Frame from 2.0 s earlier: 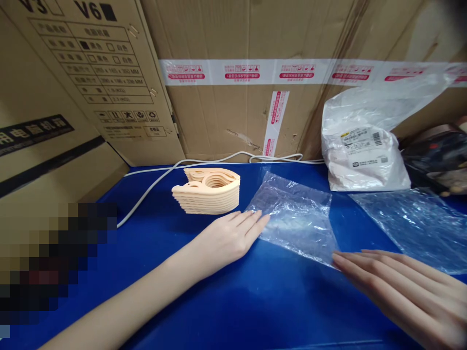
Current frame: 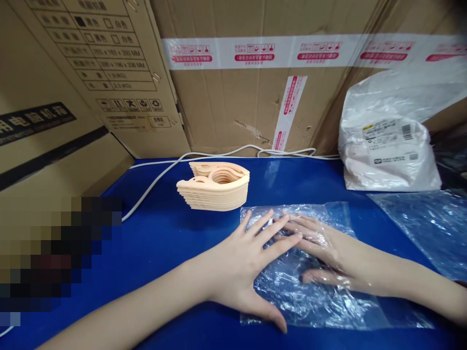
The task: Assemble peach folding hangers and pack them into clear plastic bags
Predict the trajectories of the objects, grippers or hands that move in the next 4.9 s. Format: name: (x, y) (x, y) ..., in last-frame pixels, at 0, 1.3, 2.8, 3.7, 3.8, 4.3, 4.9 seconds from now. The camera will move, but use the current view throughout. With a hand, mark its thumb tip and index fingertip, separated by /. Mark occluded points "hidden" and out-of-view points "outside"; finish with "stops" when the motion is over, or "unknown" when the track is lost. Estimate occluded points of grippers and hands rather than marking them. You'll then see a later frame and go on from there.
clear plastic bag: (310, 267) (293, 270) stops
stack of peach folding hangers: (215, 188) (215, 188) (215, 188) (219, 181) (221, 176) (228, 159) (229, 159)
peach folding hanger: hidden (219, 172) (294, 253) (290, 255) stops
left hand: (288, 338)/(302, 238) (213, 185)/(221, 152) (233, 214)/(210, 141) (206, 201)/(206, 165) (209, 195)/(208, 161) (216, 177)/(214, 152) (215, 225)/(214, 193)
right hand: (304, 279)/(279, 231) (353, 251)/(340, 250) (301, 234)/(288, 220) (238, 200)/(237, 172) (239, 195)/(239, 168) (243, 176)/(241, 150) (297, 253)/(274, 218)

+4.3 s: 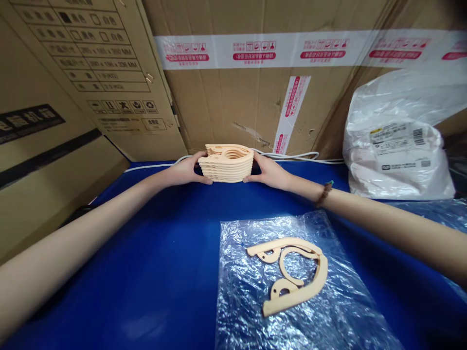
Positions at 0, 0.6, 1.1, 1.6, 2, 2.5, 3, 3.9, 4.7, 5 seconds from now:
clear plastic bag: (293, 282) (293, 282) (280, 255) (269, 223) (264, 219) (268, 222) stops
peach folding hanger: (290, 271) (290, 271) (281, 244) (272, 207) (318, 200) (298, 207) (284, 208) (250, 199) (245, 201) (245, 201)
left hand: (214, 183)/(213, 156) (210, 238)/(210, 202) (241, 255)/(239, 219) (230, 216)/(233, 196) (232, 216)/(233, 195) (236, 218)/(236, 197) (235, 216)/(228, 194) (236, 218)/(233, 197) (235, 213)/(226, 185) (230, 208)/(226, 185)
right hand: (242, 182)/(240, 154) (299, 273)/(274, 231) (287, 272)/(269, 222) (275, 225)/(268, 189) (317, 214)/(311, 180) (297, 222)/(295, 184) (303, 220)/(296, 183) (267, 210)/(265, 181) (265, 211)/(263, 183) (271, 209)/(265, 185)

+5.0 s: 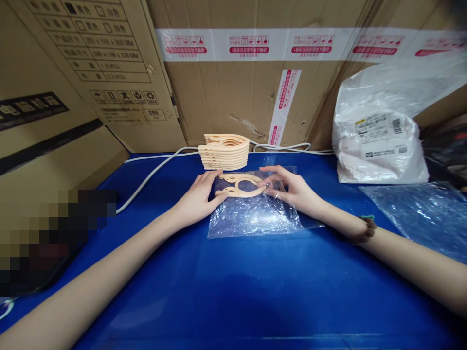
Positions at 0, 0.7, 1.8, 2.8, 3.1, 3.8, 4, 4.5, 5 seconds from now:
peach folding hanger: hidden hidden hidden (220, 140) (221, 141) (278, 153) (305, 175) (297, 196) (280, 208)
left hand: (228, 192)/(224, 173) (229, 195)/(225, 174) (231, 195)/(228, 178) (230, 197)/(230, 179) (230, 197)/(229, 179) (239, 220)/(238, 186) (241, 235)/(241, 189) (241, 245)/(240, 188) (243, 237)/(240, 187)
right hand: (265, 191)/(260, 171) (263, 191)/(261, 170) (270, 185)/(260, 166) (223, 160)/(216, 126) (223, 158)/(216, 127) (284, 172)/(277, 130) (310, 191)/(302, 154) (307, 213)/(292, 176) (299, 224)/(282, 187)

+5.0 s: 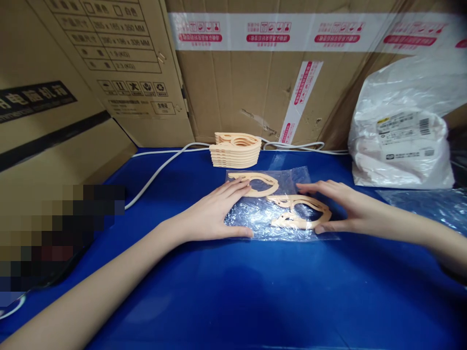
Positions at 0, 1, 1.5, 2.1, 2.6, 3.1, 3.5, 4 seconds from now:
peach folding hanger: (299, 212) (264, 215) (262, 216) stops
peach folding hanger: hidden hidden hidden hidden hidden (234, 141) (235, 142) (269, 140)
right hand: (314, 228)/(295, 188) (292, 219)/(280, 191) (289, 215)/(281, 187) (294, 196)/(284, 176) (246, 139)/(246, 110) (231, 155)/(225, 121) (232, 156)/(224, 123) (266, 158)/(259, 113)

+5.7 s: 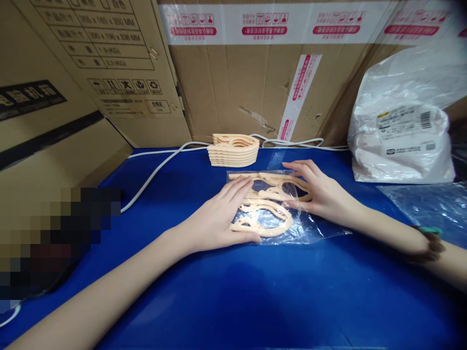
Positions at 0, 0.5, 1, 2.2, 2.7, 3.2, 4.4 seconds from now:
peach folding hanger: (286, 189) (287, 190) (264, 184) (257, 185) stops
left hand: (264, 244)/(257, 183) (237, 185)/(230, 170) (222, 193)/(229, 171) (228, 177)/(232, 178) (218, 197)/(222, 196) (227, 199)/(226, 197) (229, 186)/(231, 179)
right hand: (283, 204)/(281, 165) (303, 206)/(299, 174) (283, 194)/(279, 170) (276, 195)/(274, 172) (276, 193)/(273, 170) (277, 195)/(272, 169) (282, 190)/(276, 163)

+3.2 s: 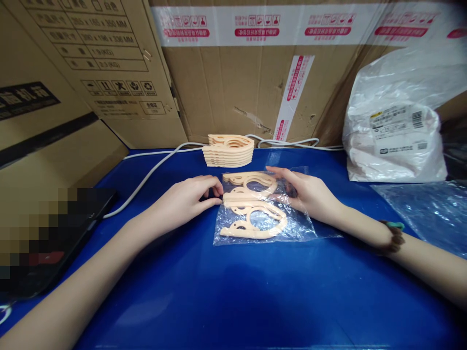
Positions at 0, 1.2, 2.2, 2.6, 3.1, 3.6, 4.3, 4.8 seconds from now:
peach folding hanger: hidden hidden (229, 141) (229, 141) (231, 136) (327, 177) (319, 194) (301, 210)
left hand: (221, 199)/(221, 198) (223, 186)/(225, 179) (245, 241)/(246, 185) (246, 241)/(245, 185) unknown
right hand: (271, 195)/(267, 169) (276, 190)/(270, 163) (228, 148)/(221, 111) (226, 152)/(219, 127) (232, 150)/(224, 120) (330, 191)/(316, 155) (327, 210)/(303, 175) (312, 226)/(285, 190)

